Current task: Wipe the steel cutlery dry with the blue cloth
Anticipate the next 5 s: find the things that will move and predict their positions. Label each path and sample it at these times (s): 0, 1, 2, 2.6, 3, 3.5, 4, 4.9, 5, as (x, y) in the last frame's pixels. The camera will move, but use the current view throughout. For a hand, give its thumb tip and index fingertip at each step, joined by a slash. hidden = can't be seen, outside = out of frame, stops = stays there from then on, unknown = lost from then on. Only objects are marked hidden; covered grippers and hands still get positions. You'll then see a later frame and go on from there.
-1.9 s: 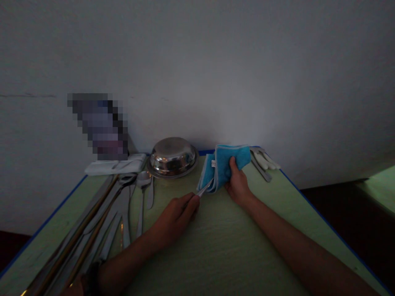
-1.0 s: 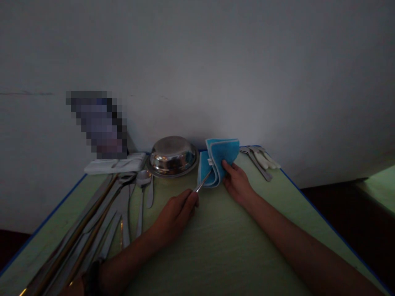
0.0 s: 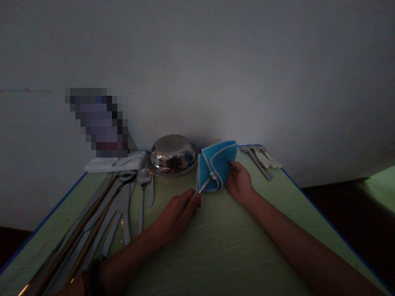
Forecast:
blue cloth: (216, 165) (216, 172) (213, 171) (217, 170) (202, 180) (221, 210) (242, 202) (231, 209) (230, 211)
round-bowled steel spoon: (208, 179) (209, 178) (210, 183) (215, 183) (207, 174) (200, 192) (200, 189) (204, 192) (206, 193)
left hand: (200, 195)/(198, 209) (200, 194)/(199, 209) (202, 199)/(200, 213) (206, 209)/(203, 220) (207, 206)/(198, 221) (191, 188)/(188, 203) (186, 182)/(182, 198) (192, 185)/(190, 203) (195, 188)/(193, 204)
right hand: (228, 163)/(225, 156) (230, 157)/(220, 162) (220, 164)/(220, 161) (225, 159)/(222, 164) (210, 171)/(208, 177) (209, 202)/(217, 204) (235, 195)/(242, 196) (218, 198)/(229, 201) (215, 200)/(226, 202)

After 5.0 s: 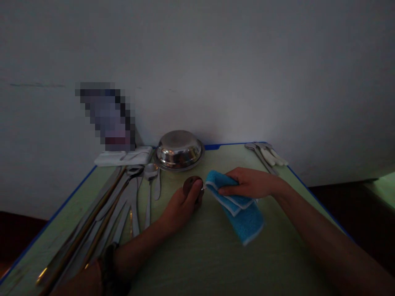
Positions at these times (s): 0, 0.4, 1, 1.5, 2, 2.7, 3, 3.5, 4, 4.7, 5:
blue cloth: (236, 206) (220, 181) (214, 165) (211, 166) (218, 165) (213, 167) (217, 167) (223, 163) (202, 187) stops
round-bowled steel spoon: (212, 187) (221, 169) (222, 165) (214, 174) (217, 175) (209, 179) (211, 180) (211, 176) (212, 163) (256, 146) (271, 142)
left hand: (202, 182)/(199, 198) (195, 180)/(196, 196) (205, 188)/(204, 197) (202, 195)/(194, 208) (207, 196)/(205, 207) (205, 193)/(209, 195) (204, 195)/(209, 196) (202, 190)/(208, 193) (200, 185)/(205, 188) (210, 193)/(213, 202) (213, 197)/(214, 202)
right hand: (221, 195)/(232, 197) (217, 166)/(222, 175) (224, 157)/(223, 157) (223, 158)/(220, 160) (227, 158)/(228, 157) (223, 163)/(222, 159) (224, 159)/(225, 158) (237, 152)/(231, 155) (218, 170)/(223, 148) (254, 145)/(249, 150) (273, 145)/(268, 147)

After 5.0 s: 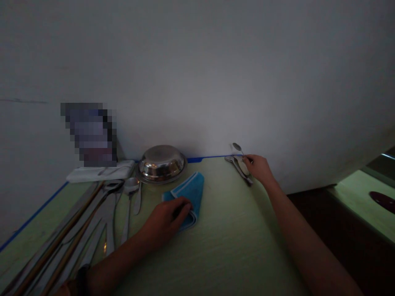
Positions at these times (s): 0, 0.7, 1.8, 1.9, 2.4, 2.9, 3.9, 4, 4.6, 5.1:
blue cloth: (187, 199) (187, 199) (187, 199) (187, 199) (187, 199) (187, 199) (187, 199) (187, 199) (187, 199) (195, 191)
round-bowled steel spoon: (243, 156) (239, 163) (239, 171) stops
long-handled steel spoon: (128, 209) (128, 209) (128, 209) (128, 209) (128, 209) (128, 209) (128, 209) (128, 209) (116, 218) (155, 231)
left hand: (191, 206)/(193, 211) (191, 207)/(193, 212) (154, 184)/(154, 186) (132, 187)/(127, 190) (100, 193)/(99, 188) (102, 194)/(95, 192) (101, 206)/(89, 212) unknown
right hand: (244, 158)/(241, 160) (237, 164)/(237, 165) (192, 200)/(188, 186) (191, 200)/(186, 188) (195, 194)/(191, 186) (195, 194)/(190, 185) (197, 192)/(192, 185) (196, 192)/(193, 185) (196, 192)/(193, 185) (198, 186)/(204, 178)

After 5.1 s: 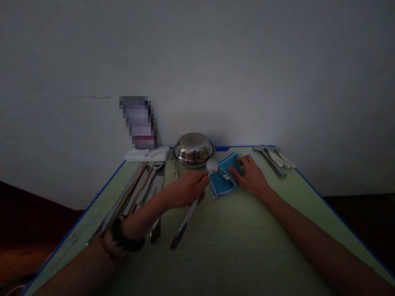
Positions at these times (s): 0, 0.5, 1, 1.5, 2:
blue cloth: (225, 175) (230, 164) (236, 156) (232, 158) (230, 159)
long-handled steel spoon: (195, 202) (204, 199) (203, 201) (204, 206) (205, 207)
left hand: (209, 177)/(204, 192) (212, 179)/(213, 192) (221, 207)/(212, 198) (221, 220)/(212, 205) (221, 222)/(212, 204)
right hand: (229, 170)/(234, 164) (236, 166)/(235, 163) (246, 159)/(243, 159) (243, 160)/(241, 160) (242, 161)/(240, 160)

